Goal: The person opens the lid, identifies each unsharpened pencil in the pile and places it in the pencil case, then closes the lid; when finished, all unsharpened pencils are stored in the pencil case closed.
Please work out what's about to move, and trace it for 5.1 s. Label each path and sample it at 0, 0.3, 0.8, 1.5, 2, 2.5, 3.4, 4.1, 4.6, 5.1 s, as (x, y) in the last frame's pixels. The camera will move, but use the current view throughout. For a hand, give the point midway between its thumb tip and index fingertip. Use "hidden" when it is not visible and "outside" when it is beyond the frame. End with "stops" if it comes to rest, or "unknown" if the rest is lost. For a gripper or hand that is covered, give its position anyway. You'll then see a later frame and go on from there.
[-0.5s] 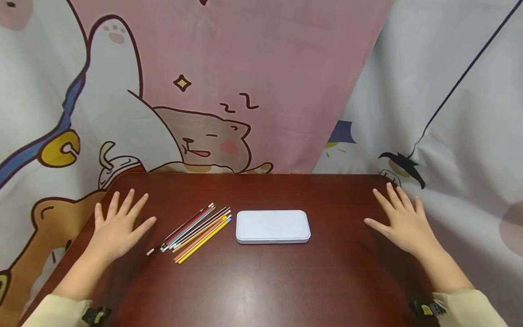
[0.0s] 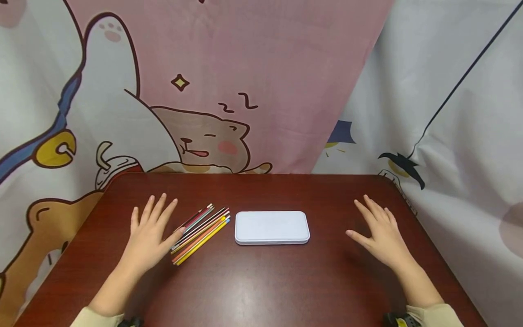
left hand: (186, 215) (215, 220) (247, 227) (276, 232) (285, 236) (283, 233) (290, 240) (286, 238) (273, 237) (267, 235)
right hand: (357, 217) (341, 221) (324, 223) (309, 227) stops

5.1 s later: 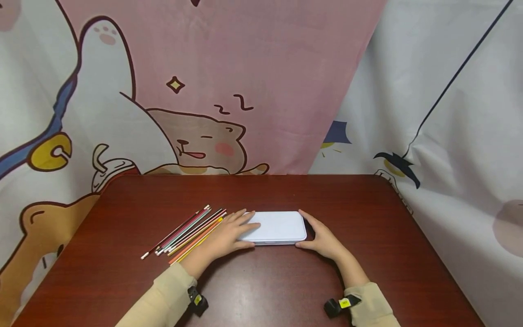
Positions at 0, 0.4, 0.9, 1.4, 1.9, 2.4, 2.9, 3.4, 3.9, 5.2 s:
left hand: (263, 236) (263, 234) (263, 230) (261, 218) (258, 209) (258, 198) (257, 193) (257, 190) (249, 191) (188, 224)

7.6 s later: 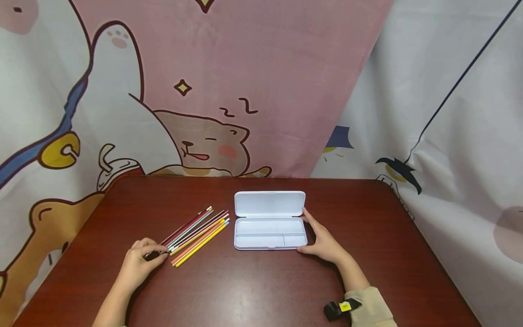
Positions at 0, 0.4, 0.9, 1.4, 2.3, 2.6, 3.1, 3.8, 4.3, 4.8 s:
red striped pencil: hidden (202, 231) (205, 229) (206, 227) (207, 229) (217, 229) (239, 225) (264, 223) (271, 223) (270, 224)
left hand: (171, 254) (177, 256) (183, 253) (181, 250) (180, 246) (190, 244) (213, 234) (239, 226) (247, 224) (247, 223)

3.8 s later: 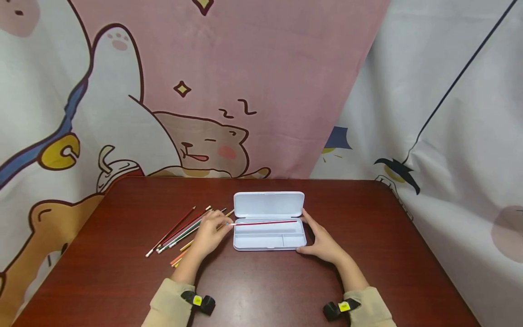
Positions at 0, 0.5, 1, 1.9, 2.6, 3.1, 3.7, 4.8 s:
red striped pencil: (263, 223) (271, 224) (269, 225) (270, 233) stops
black striped pencil: hidden hidden hidden hidden (199, 228) (199, 228) (201, 223) (237, 224)
left hand: (238, 226) (247, 224) (246, 224) (227, 226) (199, 231) (200, 234) (197, 229) (230, 228)

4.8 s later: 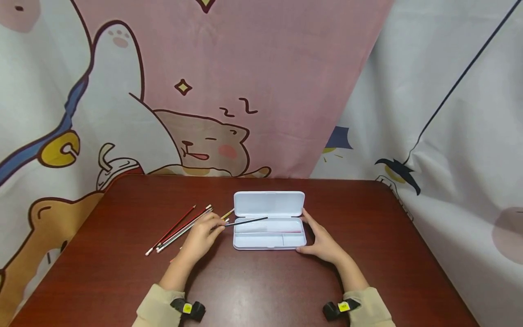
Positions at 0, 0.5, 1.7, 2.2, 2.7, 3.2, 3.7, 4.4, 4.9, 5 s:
black striped pencil: (237, 223) (257, 224) (269, 225) stops
left hand: (231, 227) (251, 227) (267, 226) (264, 224) (248, 228) (221, 230) (204, 235) (201, 237) stops

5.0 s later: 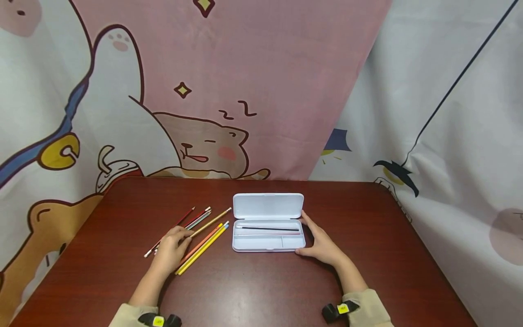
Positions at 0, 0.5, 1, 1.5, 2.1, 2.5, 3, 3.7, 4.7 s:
pale yellow striped pencil: (203, 227) (202, 223) (203, 223) (224, 223) (246, 223) (260, 223) (265, 224) stops
left hand: (197, 236) (191, 233) (193, 232) (212, 229) (239, 226) (252, 224) (257, 224) (260, 225) (230, 230)

